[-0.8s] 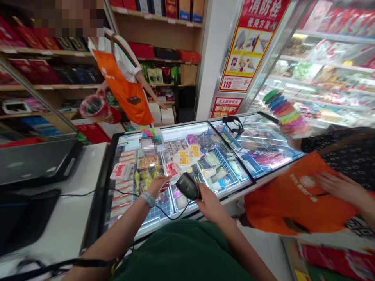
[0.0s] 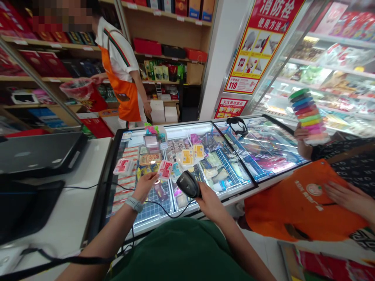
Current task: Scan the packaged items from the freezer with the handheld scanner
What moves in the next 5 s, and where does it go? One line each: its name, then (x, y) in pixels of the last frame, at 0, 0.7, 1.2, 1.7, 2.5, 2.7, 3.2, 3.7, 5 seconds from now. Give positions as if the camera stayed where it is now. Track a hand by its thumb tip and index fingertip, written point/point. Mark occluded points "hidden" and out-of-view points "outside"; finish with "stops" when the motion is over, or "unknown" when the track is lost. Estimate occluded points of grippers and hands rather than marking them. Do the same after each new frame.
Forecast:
black handheld barcode scanner: (189, 185) (180, 185) (174, 187) (174, 187) (174, 188) (176, 188) (175, 190) (175, 191) (183, 192)
small clear box with red label: (165, 169) (149, 170) (149, 171) (150, 172) (143, 171) (124, 166) (118, 165) stops
left hand: (162, 174)/(161, 176) (144, 176)/(143, 173) (144, 177)/(143, 174) (145, 177)/(143, 175) (138, 176)/(137, 175) (120, 170)/(120, 171) (114, 167)/(112, 168) (127, 172)/(112, 166) unknown
right hand: (197, 197)/(193, 186) (191, 196)/(185, 186) (186, 197)/(179, 187) (186, 196)/(180, 187) (185, 196)/(179, 186) (186, 198)/(179, 186) (186, 201)/(180, 189) (187, 201)/(180, 190) (193, 204)/(189, 195)

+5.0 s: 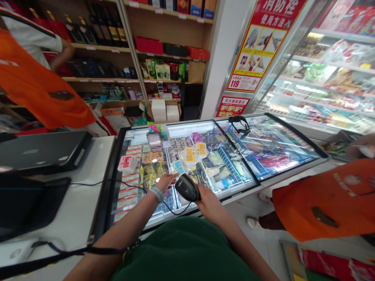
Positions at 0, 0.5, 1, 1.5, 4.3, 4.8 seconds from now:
black handheld barcode scanner: (187, 188) (189, 186) (187, 180) (177, 184) (183, 188) (189, 188)
small clear box with blue label: hidden (175, 170) (159, 171) (158, 170) (124, 161) (124, 162)
right hand: (197, 200)/(193, 191) (197, 198)/(193, 188) (196, 190)/(191, 181) (188, 193)/(182, 184) (193, 198)/(187, 189) (199, 199)/(194, 191)

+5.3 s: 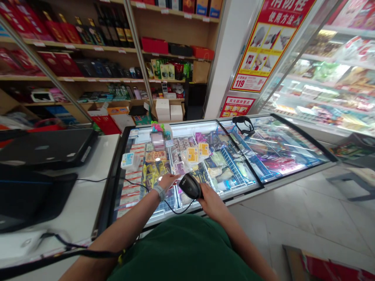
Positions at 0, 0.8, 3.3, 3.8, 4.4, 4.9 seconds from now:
black handheld barcode scanner: (191, 187) (187, 183) (182, 185) (187, 185) (195, 186) (194, 184)
small clear box with purple label: (180, 169) (162, 168) hidden (126, 160) stops
left hand: (179, 175)/(178, 176) (158, 173)/(157, 172) unknown
right hand: (200, 199)/(196, 189) (196, 192)/(192, 185) (193, 194)/(188, 187) (196, 195)/(192, 188) (203, 197)/(200, 190) (201, 195)/(199, 189)

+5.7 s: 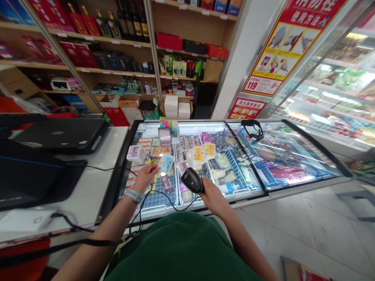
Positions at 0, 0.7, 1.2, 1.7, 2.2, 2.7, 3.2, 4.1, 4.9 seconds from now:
black handheld barcode scanner: (192, 181) (189, 181) (188, 181) (188, 181) (187, 182) (186, 182) (190, 184) (214, 185) (199, 182)
small clear box with blue label: (166, 163) (169, 165) (169, 165) (167, 165) (134, 151) hidden hidden (132, 152) (132, 152)
small clear box with purple label: hidden hidden hidden hidden hidden hidden (181, 167) (186, 168) (173, 167)
left hand: (161, 168)/(160, 168) (163, 170)/(161, 168) (163, 170)/(163, 169) (161, 170)/(160, 169) (129, 154)/(129, 155) unknown
right hand: (201, 192)/(197, 183) (198, 191)/(194, 183) (198, 191)/(194, 183) (197, 191)/(192, 181) (196, 191)/(192, 183) (195, 192)/(191, 184) (198, 194)/(194, 186) (219, 197)/(218, 190) (206, 194)/(203, 185)

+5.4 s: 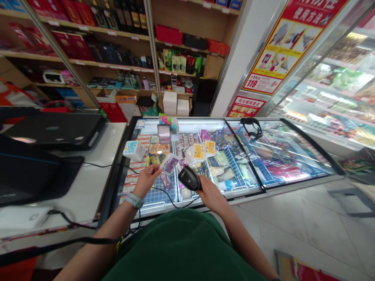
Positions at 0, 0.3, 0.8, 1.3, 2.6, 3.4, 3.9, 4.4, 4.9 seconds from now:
black handheld barcode scanner: (189, 179) (189, 179) (188, 179) (188, 181) (205, 181) (213, 181) (213, 181) (211, 181) (199, 181)
small clear box with purple label: (170, 164) (170, 164) (168, 164) (136, 150) (130, 147) stops
small clear box with purple label: (183, 164) (183, 164) (183, 164) (183, 164) (183, 164) (184, 164) (185, 164) (179, 164) (165, 165)
left hand: (165, 169)/(162, 169) (165, 169)/(163, 169) (163, 169)/(162, 169) (132, 154)/(132, 158) (176, 168)/(175, 170) unknown
right hand: (198, 189)/(194, 181) (198, 189)/(194, 181) (197, 190)/(193, 181) (196, 191)/(192, 184) (211, 193)/(209, 186) (217, 193)/(217, 184) (217, 192)/(217, 185) (216, 193)/(214, 186) (205, 192)/(204, 186)

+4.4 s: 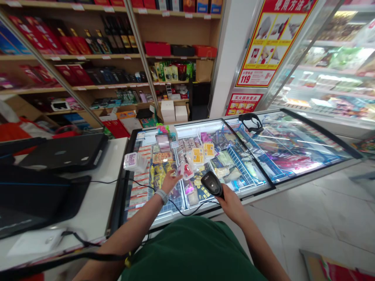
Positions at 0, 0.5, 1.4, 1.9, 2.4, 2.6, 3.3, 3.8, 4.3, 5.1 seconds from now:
black handheld barcode scanner: (212, 184) (199, 186) (186, 192) (192, 189) (199, 191) (200, 191) (204, 189) (213, 190) (211, 189) (205, 186)
small clear box with purple label: (180, 171) (165, 174) (167, 175) (138, 163) (125, 159) (127, 162) (130, 161) stops
left hand: (178, 173)/(176, 172) (159, 176)/(165, 177) (159, 179)/(167, 177) (144, 171)/(145, 168) (130, 164)/(119, 160) (133, 165)/(121, 162) (166, 168)/(158, 162) (187, 178)/(185, 180) (186, 179)/(185, 180) unknown
right hand: (218, 196)/(216, 189) (207, 197)/(205, 190) (197, 202)/(192, 194) (202, 199)/(194, 190) (204, 198)/(199, 187) (208, 200)/(202, 193) (213, 201)/(210, 195) (220, 202)/(217, 194) (218, 201)/(216, 194) (213, 198)/(210, 190)

